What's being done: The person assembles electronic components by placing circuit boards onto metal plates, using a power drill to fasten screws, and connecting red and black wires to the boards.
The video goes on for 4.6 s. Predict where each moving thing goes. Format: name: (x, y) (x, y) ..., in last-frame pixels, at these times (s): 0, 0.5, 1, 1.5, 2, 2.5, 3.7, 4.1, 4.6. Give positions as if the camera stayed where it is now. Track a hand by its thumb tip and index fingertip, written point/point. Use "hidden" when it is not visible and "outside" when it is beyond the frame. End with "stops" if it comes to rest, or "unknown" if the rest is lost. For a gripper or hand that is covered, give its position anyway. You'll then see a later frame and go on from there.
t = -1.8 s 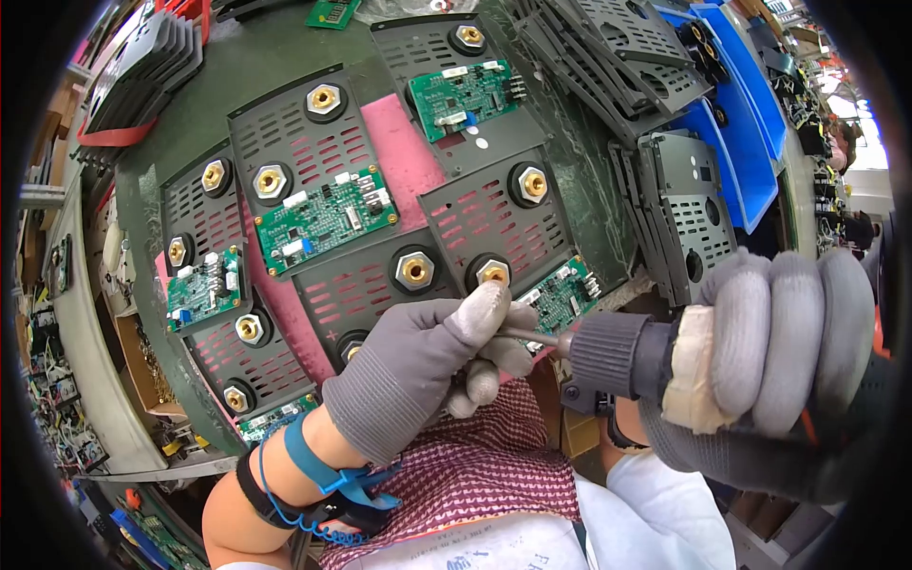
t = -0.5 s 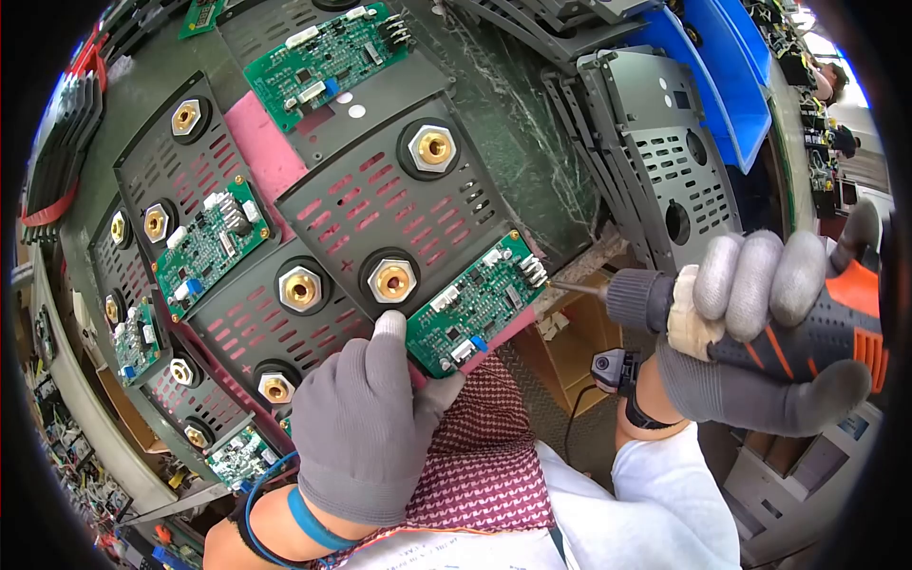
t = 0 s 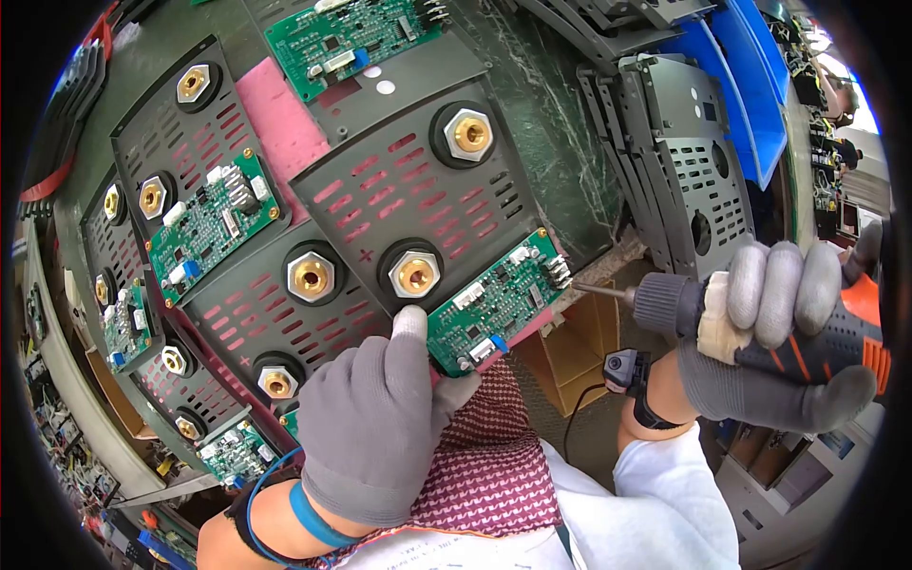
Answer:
orange and black power drill: (784, 331) (779, 365) (783, 489) hidden hidden hidden outside hidden hidden
left hand: (463, 379)/(409, 312) (465, 377)/(408, 311) (375, 400)/(374, 325) (262, 353)/(346, 367) (228, 350)/(351, 373) (228, 359)/(358, 372) (377, 339)/(382, 327) (383, 352)/(385, 325) (312, 403)/(360, 353)
right hand: (854, 407)/(812, 310) (773, 501)/(860, 307) unknown

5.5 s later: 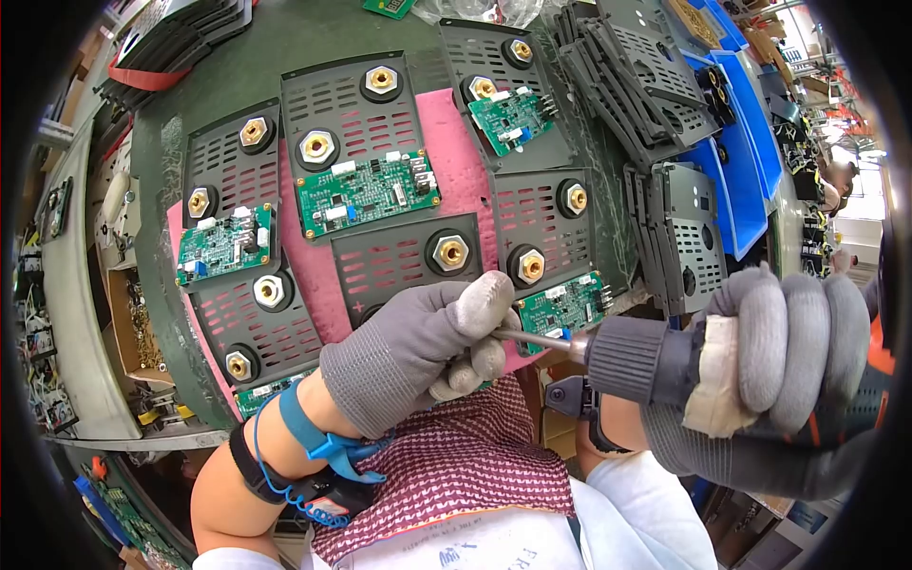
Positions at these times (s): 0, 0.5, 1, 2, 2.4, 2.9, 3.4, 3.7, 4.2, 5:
orange and black power drill: (755, 378) (753, 388) (755, 396) (748, 413) (715, 416) (674, 436) (602, 493) (772, 359) (834, 155) (808, 132)
left hand: (493, 277)/(508, 330) (502, 285)/(514, 336) (503, 278)/(513, 337) (516, 304)/(526, 352) (513, 320)/(503, 294) (501, 321)/(499, 303) (513, 301)/(498, 305) (531, 317)/(509, 299) (547, 129)/(541, 147) (556, 98)/(558, 171)
right hand: (808, 425)/(814, 362) (820, 423)/(809, 379) (842, 380)/(817, 356) (797, 347)/(779, 344) (743, 496)/(797, 299) (684, 516)/(770, 344) (571, 562)/(699, 476) (807, 435)/(758, 346) unknown

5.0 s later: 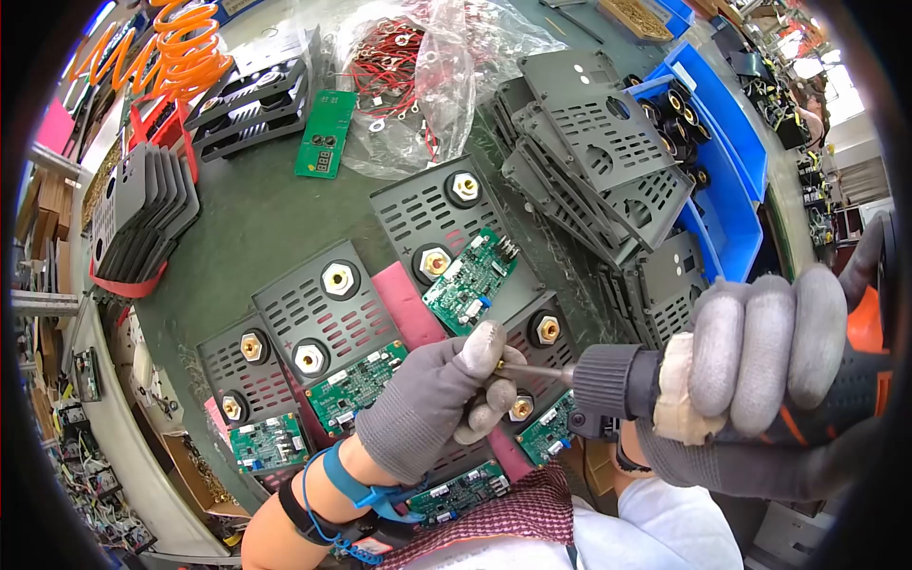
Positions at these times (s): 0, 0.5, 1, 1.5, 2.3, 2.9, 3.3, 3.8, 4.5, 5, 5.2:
orange and black power drill: (755, 388) (771, 314) (741, 189) (663, 137) (625, 165) (643, 180) (639, 183) (627, 186) (714, 288) (746, 360) (742, 359)
green circuit board with white connectors: (470, 281) (470, 281) (487, 273) (500, 279) (499, 295) (497, 296) (497, 295) (496, 296) (480, 283) stops
left hand: (491, 319)/(512, 368) (507, 334)/(462, 293) (482, 313)/(454, 255) (492, 323)/(476, 264) (487, 337)/(472, 279) (481, 337)/(469, 276) (483, 336)/(468, 275) (480, 336)/(467, 278) (468, 310)/(469, 282) (486, 316)/(510, 350) (486, 300)/(503, 355)

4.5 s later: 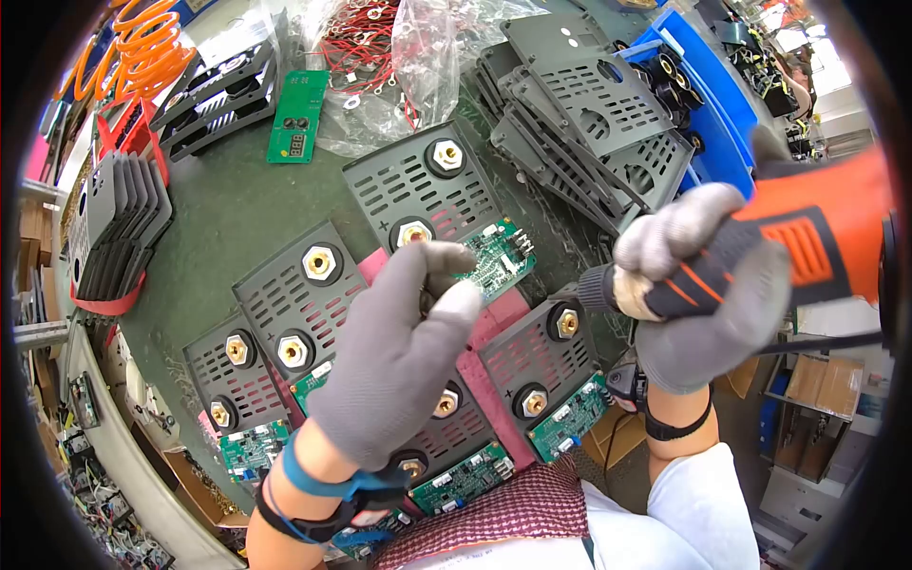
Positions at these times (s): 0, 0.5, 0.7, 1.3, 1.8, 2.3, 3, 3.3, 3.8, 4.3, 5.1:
orange and black power drill: (748, 256) (790, 337) (785, 336) (780, 325) (775, 356) (749, 220) (712, 203) (702, 219) (725, 230) (733, 392) (719, 382)
left hand: (466, 294)/(464, 262) (489, 300)/(516, 335) (487, 282)/(509, 341) (491, 284)/(507, 319) (479, 285)/(508, 325) (485, 349)/(456, 336) (444, 332)/(415, 278) (438, 333)/(416, 279) (431, 325)/(404, 272) (401, 330)/(421, 304) (352, 302)/(419, 353)

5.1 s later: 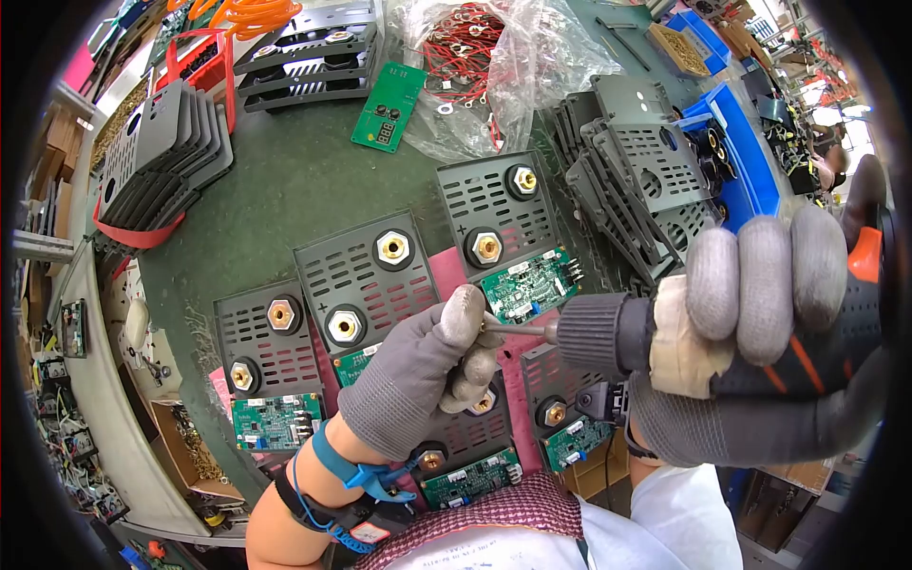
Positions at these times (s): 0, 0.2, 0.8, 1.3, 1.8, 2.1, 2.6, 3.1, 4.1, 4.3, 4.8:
orange and black power drill: (755, 342) (750, 334) (725, 317) (674, 205) (610, 280) (510, 377) (649, 312) (725, 259) (749, 432) (751, 419) (742, 407)
left hand: (462, 288)/(494, 346) (461, 283)/(497, 335) (450, 274)/(489, 332) (509, 364)/(503, 356) (519, 364)/(488, 337) (531, 372)/(488, 360) (522, 371)/(488, 346) (426, 319)/(455, 298) (449, 319)/(509, 323) (449, 322)/(510, 309) (455, 316)/(521, 321)
right hand: (872, 343)/(845, 298) (873, 310)/(845, 266) (868, 308)/(798, 271) (812, 154)/(679, 146) (704, 295)/(578, 256) (542, 498)/(516, 310) (736, 356)/(629, 226) (820, 280)/(683, 215) unknown

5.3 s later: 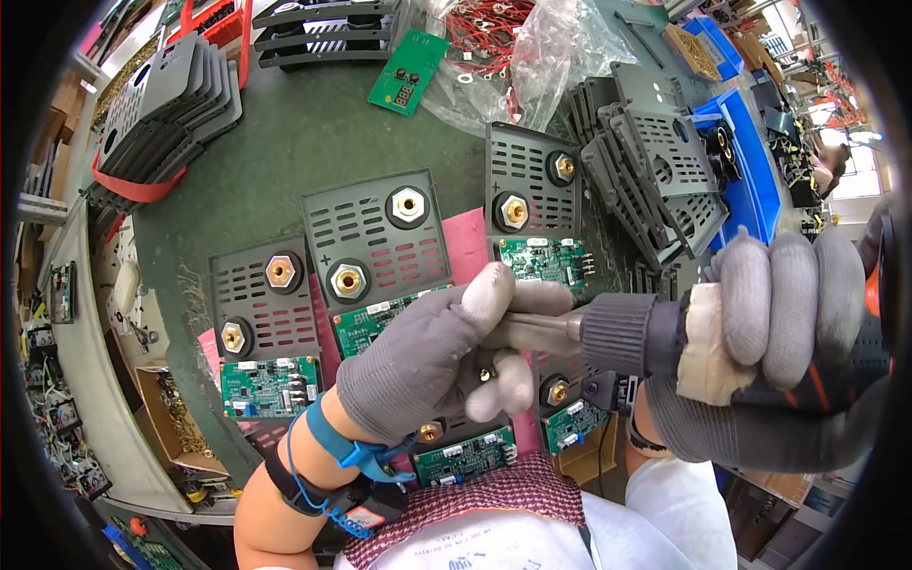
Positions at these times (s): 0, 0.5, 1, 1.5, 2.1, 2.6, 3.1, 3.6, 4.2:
orange and black power drill: (755, 349) (718, 237) (706, 219) (703, 267) (800, 435) (852, 301) (859, 229) (863, 254) (854, 255)
clear plastic bag of red wires: (510, 43) (510, 43) (510, 43) (510, 43) (510, 43) (510, 43) (510, 43) (510, 43) outside
left hand: (492, 257)/(553, 313) (488, 309)/(495, 335) (516, 325)/(522, 329) (510, 317)/(524, 306) (229, 558)/(242, 526) (157, 438)/(160, 420) (392, 382)/(350, 250) (509, 69)/(501, 22) outside
right hand: (827, 330)/(806, 330) (811, 240)/(714, 201) (782, 220)/(682, 184) (759, 279)/(633, 230) unknown

